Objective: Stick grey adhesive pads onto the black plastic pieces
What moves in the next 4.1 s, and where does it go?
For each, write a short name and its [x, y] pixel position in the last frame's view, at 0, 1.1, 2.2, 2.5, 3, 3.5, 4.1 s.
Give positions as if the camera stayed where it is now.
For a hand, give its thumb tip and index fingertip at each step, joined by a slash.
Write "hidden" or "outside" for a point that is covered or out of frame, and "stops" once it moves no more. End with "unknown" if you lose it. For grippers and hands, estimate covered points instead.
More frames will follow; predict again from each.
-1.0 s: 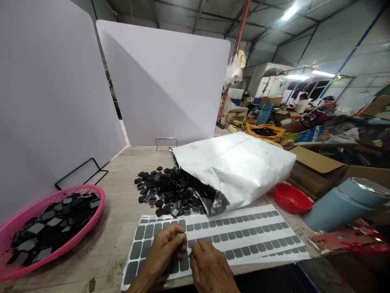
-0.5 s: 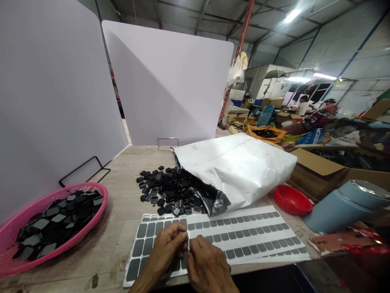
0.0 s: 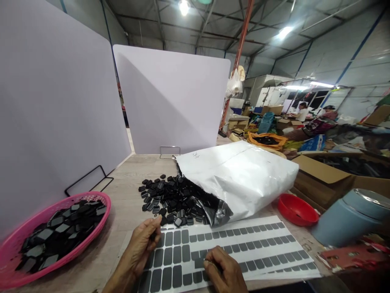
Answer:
grey adhesive pad: [199, 263] [202, 263] [205, 284] [211, 257] [206, 259] hidden hidden
left hand: [162, 216]/[161, 229] [161, 215]/[161, 220] [207, 267]/[204, 248] [212, 270]/[205, 250] [212, 272]/[207, 253] [210, 258]/[206, 257] [182, 245]/[186, 249]
right hand: [208, 261]/[210, 270] [211, 262]/[211, 271] [213, 279]/[203, 258] [222, 262]/[216, 249] [220, 266]/[211, 262] [216, 266]/[208, 268] [209, 241]/[203, 244]

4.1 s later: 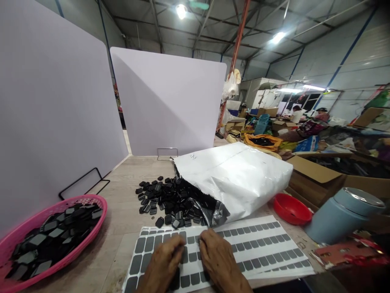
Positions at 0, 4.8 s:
left hand: [179, 247]/[183, 251] [220, 273]/[209, 252]
right hand: [206, 242]/[201, 245] [239, 244]/[234, 244]

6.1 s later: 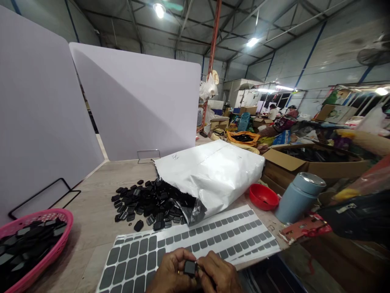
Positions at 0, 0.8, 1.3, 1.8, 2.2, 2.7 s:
grey adhesive pad: hidden hidden hidden [152, 258] [166, 246] [167, 247]
left hand: [204, 285]/[196, 263] [154, 253]/[153, 259] [159, 278]/[158, 290] unknown
right hand: [204, 269]/[198, 273] [200, 252]/[196, 259] [179, 247]/[174, 251] [168, 249]/[162, 255] [173, 237]/[174, 249] [173, 241]/[174, 253]

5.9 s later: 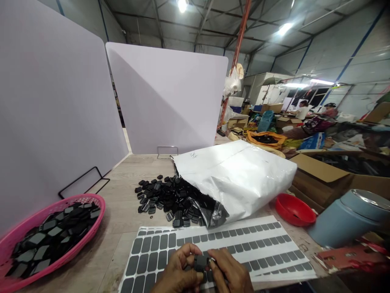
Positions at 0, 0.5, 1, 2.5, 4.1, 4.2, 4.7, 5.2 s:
grey adhesive pad: hidden hidden hidden hidden [187, 242] [191, 246] [191, 261] [191, 276]
left hand: [204, 276]/[199, 258] [205, 277]/[199, 257] [204, 277]/[199, 258] [178, 239]/[177, 243] [124, 233]/[131, 222] unknown
right hand: [215, 262]/[207, 255] [213, 265]/[204, 263] [215, 263]/[206, 262] [217, 256]/[211, 259] [195, 239]/[197, 247] [200, 244]/[202, 252] unknown

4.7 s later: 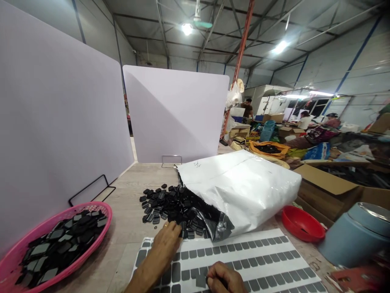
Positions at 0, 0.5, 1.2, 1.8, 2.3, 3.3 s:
grey adhesive pad: [196, 275] [196, 292] [206, 284] [202, 279] [201, 282] hidden
black plastic piece: hidden [192, 256] [199, 272] [202, 282] [201, 285] hidden
left hand: [178, 235]/[183, 231] [192, 250]/[189, 259] [205, 286]/[204, 268] outside/[207, 273] outside/[206, 278] [185, 253]/[184, 254]

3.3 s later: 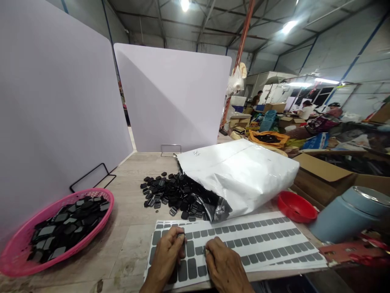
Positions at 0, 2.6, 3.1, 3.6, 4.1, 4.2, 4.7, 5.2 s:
grey adhesive pad: hidden hidden hidden [204, 258] [201, 251] [200, 251] [199, 251] hidden
left hand: [185, 233]/[184, 234] [171, 212]/[174, 210] [199, 258]/[200, 241] [204, 262]/[201, 243] [209, 264]/[203, 245] [208, 263]/[202, 245] [206, 256]/[201, 248] [182, 229]/[180, 231]

